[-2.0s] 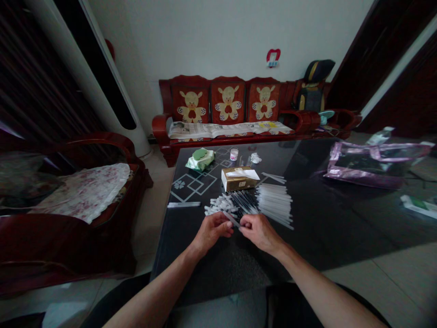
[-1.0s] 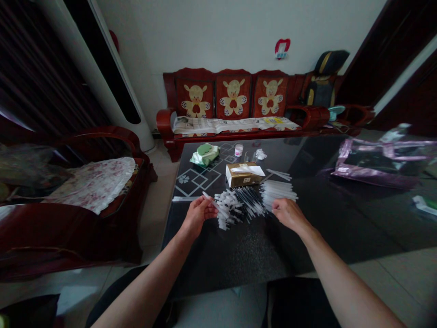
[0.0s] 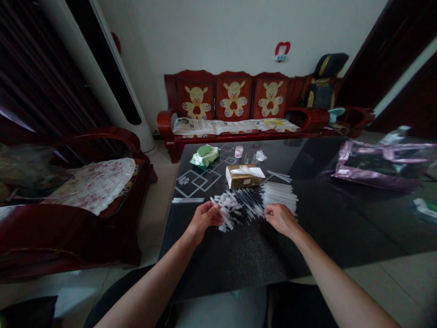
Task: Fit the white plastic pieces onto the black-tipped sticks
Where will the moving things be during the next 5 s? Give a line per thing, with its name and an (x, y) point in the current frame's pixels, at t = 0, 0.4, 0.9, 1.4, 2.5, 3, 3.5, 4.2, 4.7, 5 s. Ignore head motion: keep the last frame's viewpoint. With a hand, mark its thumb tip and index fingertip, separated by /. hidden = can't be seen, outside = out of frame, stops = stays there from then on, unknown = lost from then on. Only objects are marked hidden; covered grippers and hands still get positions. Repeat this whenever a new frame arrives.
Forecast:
translucent white pen barrel: (219, 210) (219, 210) (221, 212) (209, 202) (212, 204) (219, 207) (225, 209) stops
thin black-tipped refill stick: hidden hidden (253, 206) (245, 211) (241, 220) (236, 212) (234, 210) hidden hidden hidden
left hand: (221, 205)/(221, 209) (221, 204)/(220, 209) (221, 205)/(221, 209) (210, 198)/(210, 200) (213, 201)/(212, 201) (213, 205)/(213, 204) (217, 207)/(217, 206) stops
right hand: (268, 215)/(265, 218) (265, 209)/(263, 211) (260, 208)/(259, 209) (251, 218)/(252, 220) (247, 225)/(249, 228) (243, 212)/(244, 215) (244, 208)/(242, 211) (242, 213)/(240, 210) stops

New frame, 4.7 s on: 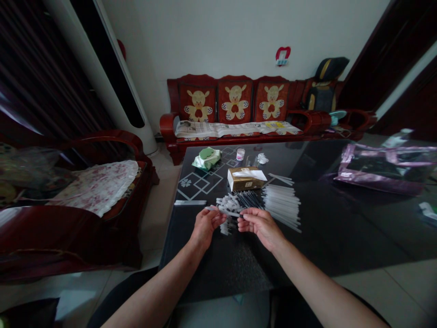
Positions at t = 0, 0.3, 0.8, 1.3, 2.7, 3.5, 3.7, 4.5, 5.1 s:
right hand: (242, 215)/(242, 214) (243, 215)/(242, 214) (241, 216)/(242, 215) (241, 216)/(241, 213) (242, 212)/(241, 221) (241, 215)/(241, 218) (242, 212)/(241, 223) (242, 213)/(241, 221) (239, 215)/(238, 224)

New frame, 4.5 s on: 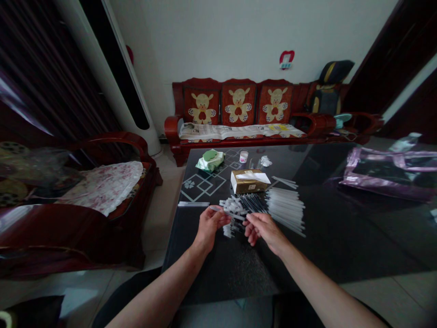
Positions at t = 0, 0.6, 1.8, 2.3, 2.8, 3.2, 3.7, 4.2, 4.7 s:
left hand: (224, 210)/(222, 210) (227, 209)/(226, 205) (218, 209)/(215, 204) (219, 209)/(216, 205) (220, 208)/(220, 207) (225, 208)/(225, 208) (225, 208)/(228, 212) stops
right hand: (246, 215)/(244, 224) (243, 218)/(242, 227) (245, 222)/(245, 229) (246, 222)/(246, 229) (246, 223)/(246, 230) (239, 224)/(241, 234) (237, 226)/(239, 235) (237, 221)/(237, 234) (239, 221)/(238, 232)

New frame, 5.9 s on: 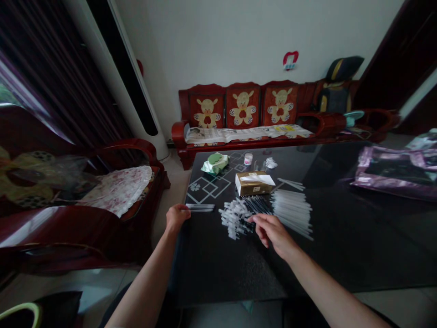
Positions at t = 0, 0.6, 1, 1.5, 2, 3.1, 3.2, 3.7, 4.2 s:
translucent white pen barrel: (298, 232) (295, 228) (289, 226) (255, 225) (233, 219) (238, 225) (233, 218) (218, 209) (221, 210)
left hand: (190, 212)/(188, 209) (218, 210)/(216, 204) (234, 224)/(236, 220) (246, 228)/(246, 223) (231, 210)/(231, 217) (235, 212)/(239, 219) (229, 208)/(234, 213) (216, 203)/(218, 206) (220, 205)/(222, 209)
right hand: (254, 216)/(250, 219) (302, 222)/(301, 225) (304, 235)/(300, 235) (267, 238)/(266, 239) (285, 224)/(283, 227) (257, 218)/(255, 218) (255, 221)/(252, 219) (277, 210)/(277, 211) (275, 219)/(273, 221)

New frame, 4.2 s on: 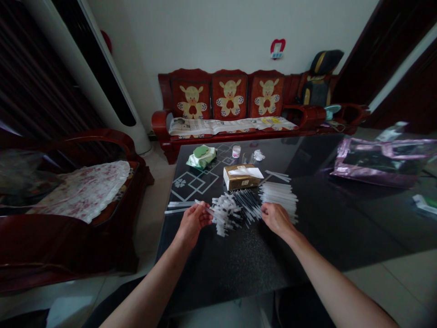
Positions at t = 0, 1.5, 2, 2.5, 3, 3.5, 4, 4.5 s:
translucent white pen barrel: (208, 209) (199, 204) (200, 206) (220, 216) stops
thin black-tipped refill stick: (257, 206) (245, 221) (241, 222) (235, 222) (233, 221) hidden hidden hidden
left hand: (207, 203)/(209, 207) (190, 198)/(194, 200) (198, 200)/(201, 203) (216, 210)/(218, 212) (218, 211)/(220, 214) (211, 211)/(214, 212) (213, 211)/(215, 213) (215, 209)/(215, 212)
right hand: (264, 213)/(261, 214) (254, 227)/(255, 230) (252, 228)/(252, 231) (244, 224)/(245, 227) (242, 225)/(244, 228) (242, 221)/(239, 219) (239, 221)/(239, 217) (239, 220)/(239, 217)

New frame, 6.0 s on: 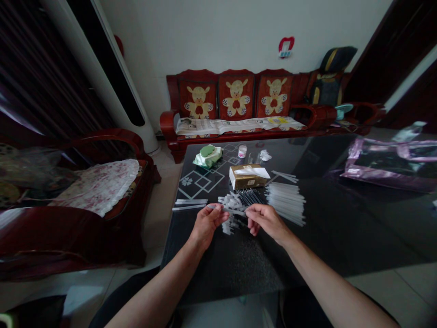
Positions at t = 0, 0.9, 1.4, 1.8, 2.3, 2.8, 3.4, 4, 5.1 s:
translucent white pen barrel: (229, 210) (230, 210) (231, 211) (231, 211) (230, 211) (243, 199) (231, 211) (212, 204) (216, 206)
left hand: (223, 206)/(221, 207) (222, 206)/(221, 207) (223, 207)/(222, 207) (223, 206)/(222, 207) (224, 207)/(223, 208) (213, 205)/(213, 201) (228, 208)/(230, 208) (211, 199)/(213, 203) (214, 201)/(215, 205)
right hand: (247, 212)/(245, 215) (247, 210)/(245, 214) (247, 211)/(246, 219) (247, 211)/(246, 220) (245, 213)/(242, 218) (253, 207)/(252, 211) (242, 218)/(242, 222) (252, 223)/(250, 222) (252, 220)/(250, 222)

